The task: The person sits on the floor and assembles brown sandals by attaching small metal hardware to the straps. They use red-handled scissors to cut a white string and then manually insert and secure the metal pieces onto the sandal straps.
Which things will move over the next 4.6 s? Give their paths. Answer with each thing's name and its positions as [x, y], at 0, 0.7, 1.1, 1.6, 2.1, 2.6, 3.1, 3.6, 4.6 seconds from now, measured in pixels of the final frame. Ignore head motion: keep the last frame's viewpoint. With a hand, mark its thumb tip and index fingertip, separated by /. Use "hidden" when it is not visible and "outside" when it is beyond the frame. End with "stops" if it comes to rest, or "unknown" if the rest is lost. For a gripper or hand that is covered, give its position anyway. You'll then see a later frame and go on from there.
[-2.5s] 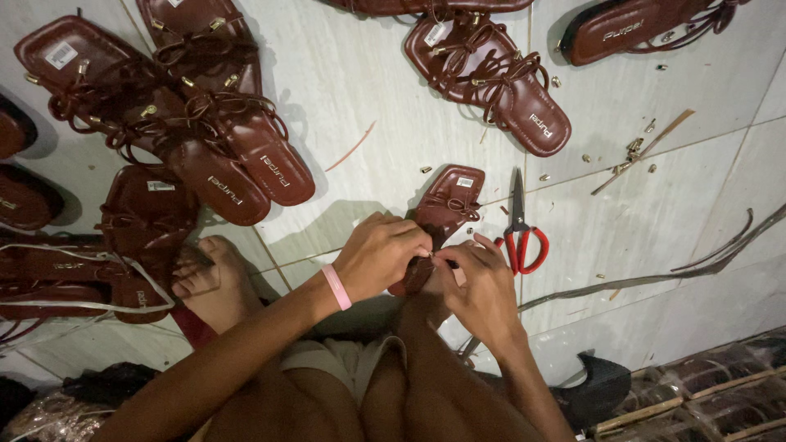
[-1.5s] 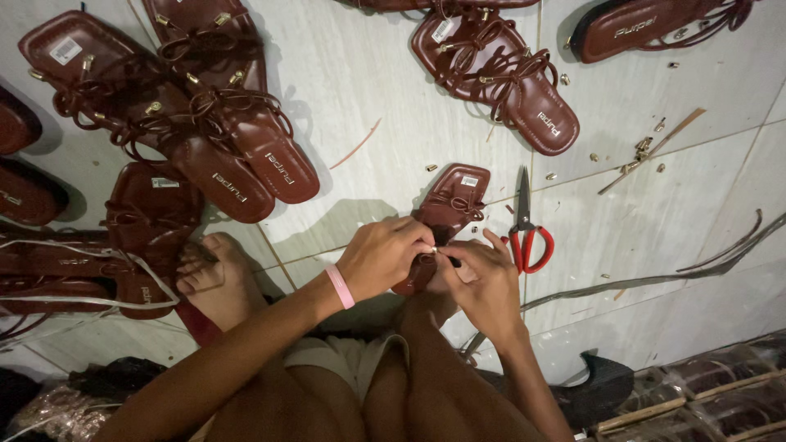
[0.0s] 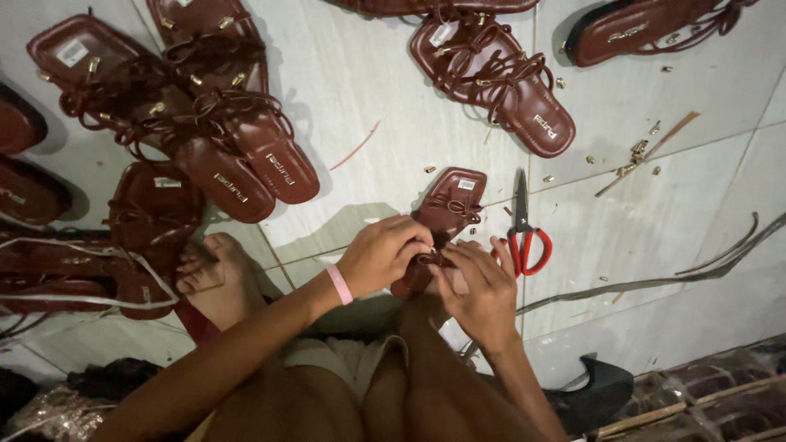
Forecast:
brown strappy sandal: [438, 228] [439, 230] [439, 229] [439, 230] [438, 231] [438, 230] [440, 230] [439, 227] [406, 206]
small gold metal end cap: [434, 249] [433, 251] [433, 253] [432, 249] [432, 252] [431, 255] [434, 254] [433, 257] [401, 246]
left hand: [421, 247]/[424, 242] [421, 247]/[424, 243] [421, 249]/[425, 246] [423, 245]/[423, 241] [423, 251]/[427, 244] [421, 252]/[423, 248] [422, 250]/[425, 246] [422, 253]/[427, 248] [395, 241]/[398, 239]
right hand: [439, 266]/[447, 251] [443, 259]/[442, 250] [441, 260]/[442, 251] [437, 257]/[439, 246] [441, 261]/[442, 250] [438, 262]/[439, 253] [434, 273]/[446, 250] [440, 271]/[445, 256] [407, 254]/[414, 240]

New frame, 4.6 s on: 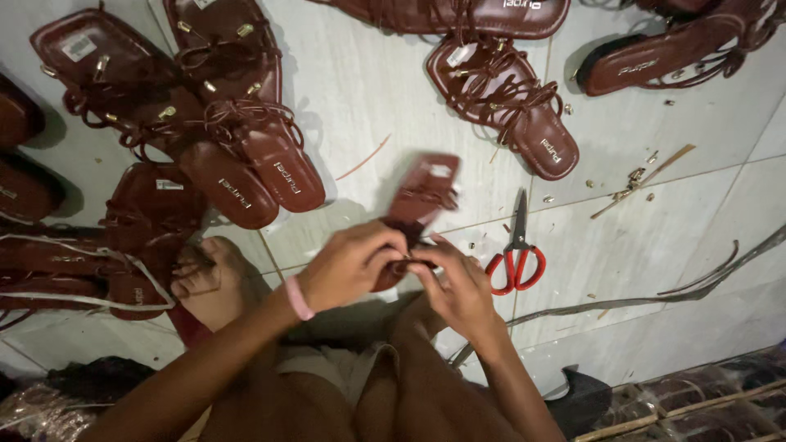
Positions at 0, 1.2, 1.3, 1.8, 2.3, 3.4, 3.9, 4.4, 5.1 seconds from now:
brown strappy sandal: [414, 217] [347, 180] [349, 181] [348, 188] [357, 193] [360, 195] stops
small gold metal end cap: [407, 257] [352, 213] [354, 215] [358, 215] [363, 215] [367, 227] [369, 229] stops
left hand: [401, 251]/[404, 249] [340, 210]/[345, 203] [341, 212]/[346, 206] [344, 213]/[351, 206] [352, 218]/[356, 206] [354, 225]/[360, 216] [359, 229]/[364, 220] stops
right hand: [413, 265]/[420, 251] [365, 218]/[365, 207] [364, 216]/[363, 208] [364, 218]/[367, 208] [370, 239]/[369, 212] [376, 234]/[378, 223] [378, 236]/[376, 227] [374, 235]/[376, 228] [375, 255]/[378, 234]

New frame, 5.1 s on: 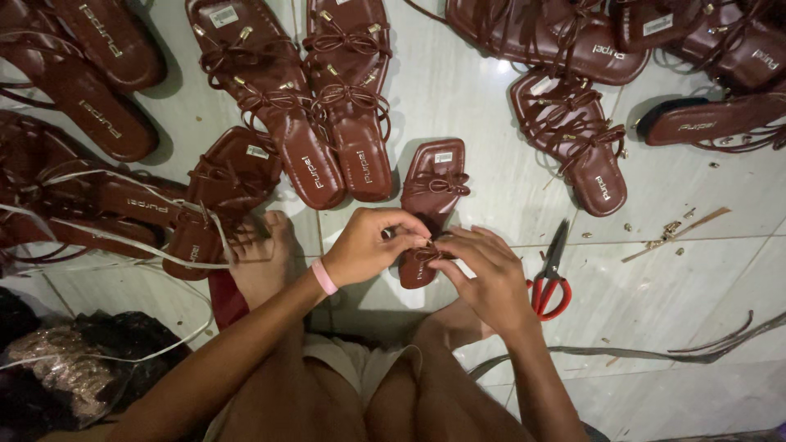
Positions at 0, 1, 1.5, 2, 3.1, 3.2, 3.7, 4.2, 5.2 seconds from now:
brown strappy sandal: [430, 210] [428, 211] [428, 218] [429, 220] [428, 222] [429, 222] [441, 226] [441, 229] [445, 234]
left hand: [418, 239]/[426, 233] [417, 240]/[425, 235] [418, 244]/[425, 233] [418, 246]/[426, 241] [417, 246]/[424, 240] [417, 247]/[424, 240] [413, 247]/[421, 247] [417, 249]/[426, 248] [428, 262]/[443, 238]
right hand: [431, 263]/[440, 244] [437, 246]/[439, 238] [429, 266]/[435, 245] [434, 266]/[437, 249] [429, 266]/[433, 251] [429, 263]/[432, 249] [430, 261]/[431, 251] [433, 259]/[434, 251] [467, 291]/[499, 266]

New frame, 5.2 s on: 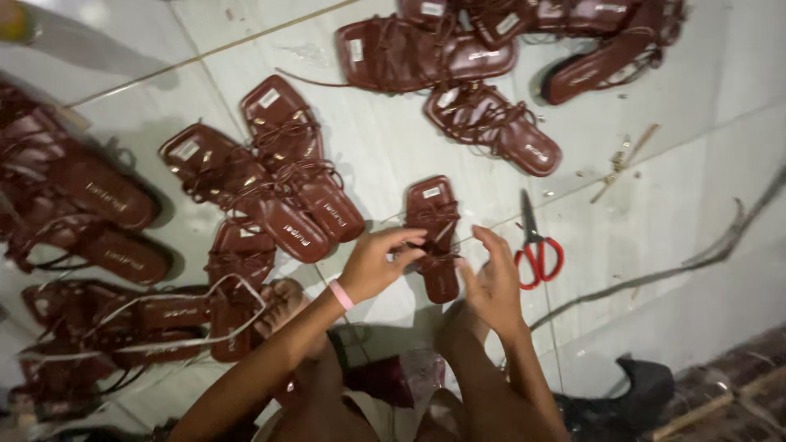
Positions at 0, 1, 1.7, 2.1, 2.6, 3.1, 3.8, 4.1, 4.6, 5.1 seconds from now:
brown strappy sandal: [436, 238] [436, 238] [436, 238] [436, 238] [445, 219] [470, 214] stops
small gold metal end cap: hidden hidden hidden hidden [463, 245] [455, 214] [454, 189] [460, 193] stops
left hand: [422, 255]/[426, 231] [437, 210]/[445, 192] [424, 208]/[428, 191] [470, 231]/[470, 219] [461, 250]/[464, 250] [450, 216]/[450, 216] [452, 187]/[448, 187] [456, 189]/[452, 188] [463, 188]/[457, 186] [466, 191]/[461, 186]
right hand: [464, 264]/[479, 234] [401, 336]/[393, 327] [509, 242]/[515, 240] [494, 245]/[496, 240] [467, 250]/[471, 244] [479, 212]/[486, 199] [470, 198]/[474, 192] [469, 201]/[470, 196] stops

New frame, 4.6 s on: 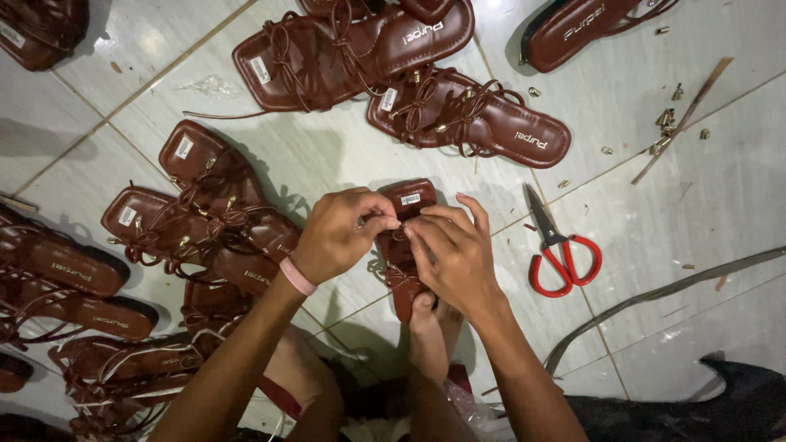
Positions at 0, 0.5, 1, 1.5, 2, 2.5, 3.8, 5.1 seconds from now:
brown strappy sandal: [407, 249] [406, 251] [407, 252] [411, 250] [412, 252] [415, 249] [428, 257] [422, 254]
small gold metal end cap: [400, 225] [401, 225] [402, 225] [405, 228] [411, 226] [410, 220] [437, 236] hidden
left hand: [395, 220]/[392, 216] [397, 223]/[395, 216] [395, 222]/[394, 215] [399, 224]/[399, 220] [406, 225]/[400, 218] [404, 225]/[405, 214] [431, 234]/[426, 229] [426, 231]/[420, 229]
right hand: [411, 232]/[411, 226] [407, 232]/[413, 227] [407, 230]/[412, 226] [411, 238]/[417, 225] [416, 233]/[417, 231] [433, 236]/[435, 220] [446, 249]/[450, 237] [567, 183]/[586, 179]

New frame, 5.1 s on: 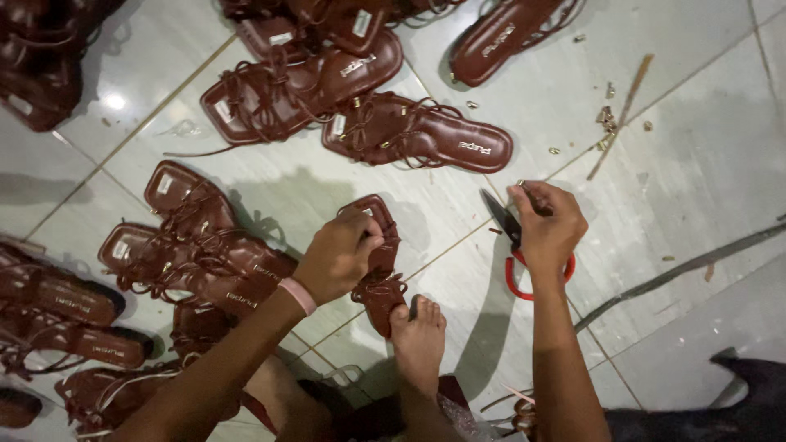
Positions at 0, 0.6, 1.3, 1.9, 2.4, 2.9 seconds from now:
brown strappy sandal: [377, 263] [372, 263] [363, 263] stops
small gold metal end cap: [521, 183] [472, 217] [382, 239] [376, 239] [375, 244] [377, 247]
right hand: [512, 189]/[529, 183] [482, 217]/[477, 215] [390, 241]/[389, 232] [406, 245]/[385, 234] [400, 242]/[382, 235] [386, 247]/[377, 236]

